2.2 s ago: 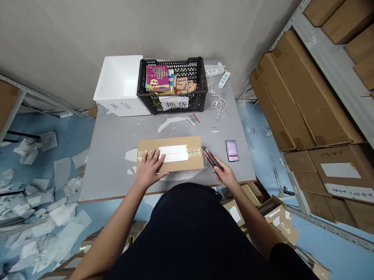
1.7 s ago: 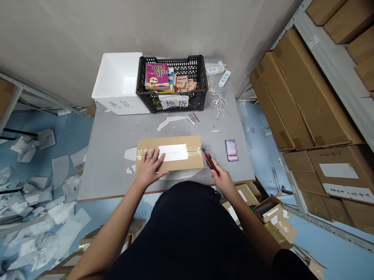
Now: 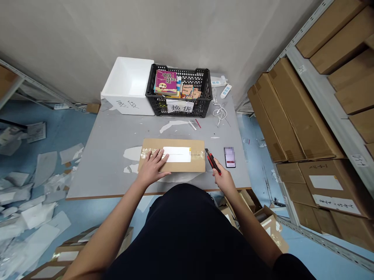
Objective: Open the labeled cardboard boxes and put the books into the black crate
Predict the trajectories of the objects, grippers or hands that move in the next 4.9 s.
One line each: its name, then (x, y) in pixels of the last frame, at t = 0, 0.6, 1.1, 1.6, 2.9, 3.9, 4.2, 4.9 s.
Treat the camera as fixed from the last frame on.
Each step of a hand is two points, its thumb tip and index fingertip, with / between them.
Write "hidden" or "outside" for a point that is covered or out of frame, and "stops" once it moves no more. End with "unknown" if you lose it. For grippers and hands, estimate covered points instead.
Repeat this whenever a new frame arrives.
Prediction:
red and black utility knife: hidden (211, 164) (207, 163) (206, 169) hidden (194, 173) stops

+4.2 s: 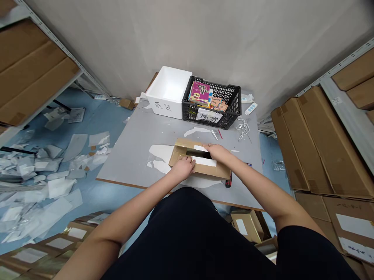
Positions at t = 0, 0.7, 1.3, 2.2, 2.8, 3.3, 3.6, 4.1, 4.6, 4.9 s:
white foam wrapping sheet: hidden (201, 157) (201, 157) (201, 157) (195, 158) (192, 155) (194, 154) (190, 161) (189, 166) (189, 166)
left hand: (194, 171)/(195, 163) (193, 168)/(193, 160) (188, 190)/(193, 179) (169, 157)/(172, 154) (184, 163)/(188, 155) (186, 158)/(186, 147) (184, 158)/(190, 147) (181, 159)/(182, 161) (179, 165)/(180, 166) (179, 166)/(179, 168)
right hand: (212, 151)/(203, 146) (209, 141)/(210, 137) (206, 132)/(204, 128) (234, 173)/(232, 174) (204, 167)/(204, 164) (197, 155)/(200, 156) (198, 159)/(197, 158) (197, 163)/(196, 163) (196, 159)/(197, 158) (208, 158)/(208, 158)

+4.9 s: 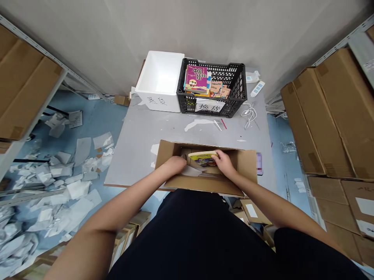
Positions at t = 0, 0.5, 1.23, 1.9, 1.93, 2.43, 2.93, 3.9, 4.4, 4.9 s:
yellow and blue book: (203, 159) (232, 160) (215, 176) (225, 206) (225, 209) (218, 207) (218, 204) (214, 201) (205, 200) (199, 187)
white foam wrapping sheet: (192, 170) (195, 167) (191, 163) (189, 160) stops
left hand: (181, 167)/(182, 169) (201, 160)/(202, 151) (192, 163)/(189, 148) (217, 187)/(211, 167) (218, 188)/(214, 168) (195, 193)/(200, 175) (190, 186)/(187, 163) (203, 182)/(198, 161) (195, 188)/(202, 175) (182, 172)/(184, 159)
right hand: (213, 156)/(212, 155) (247, 154)/(247, 151) (241, 167)/(227, 158) unknown

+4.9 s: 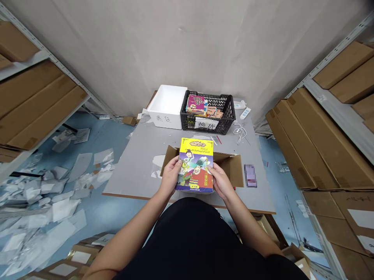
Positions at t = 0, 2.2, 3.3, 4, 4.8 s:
labeled cardboard box: (202, 168) (202, 168) (197, 178) (196, 199) outside
yellow and blue book: (196, 165) (194, 103) (194, 104) (194, 104) hidden
left hand: (183, 161)/(184, 156) (191, 106)/(192, 103) (169, 166)/(169, 167) (167, 177)/(171, 172) outside/(246, 272)
right hand: (209, 167)/(205, 163) (197, 106)/(196, 103) (236, 180)/(234, 174) (230, 256)/(228, 243) outside

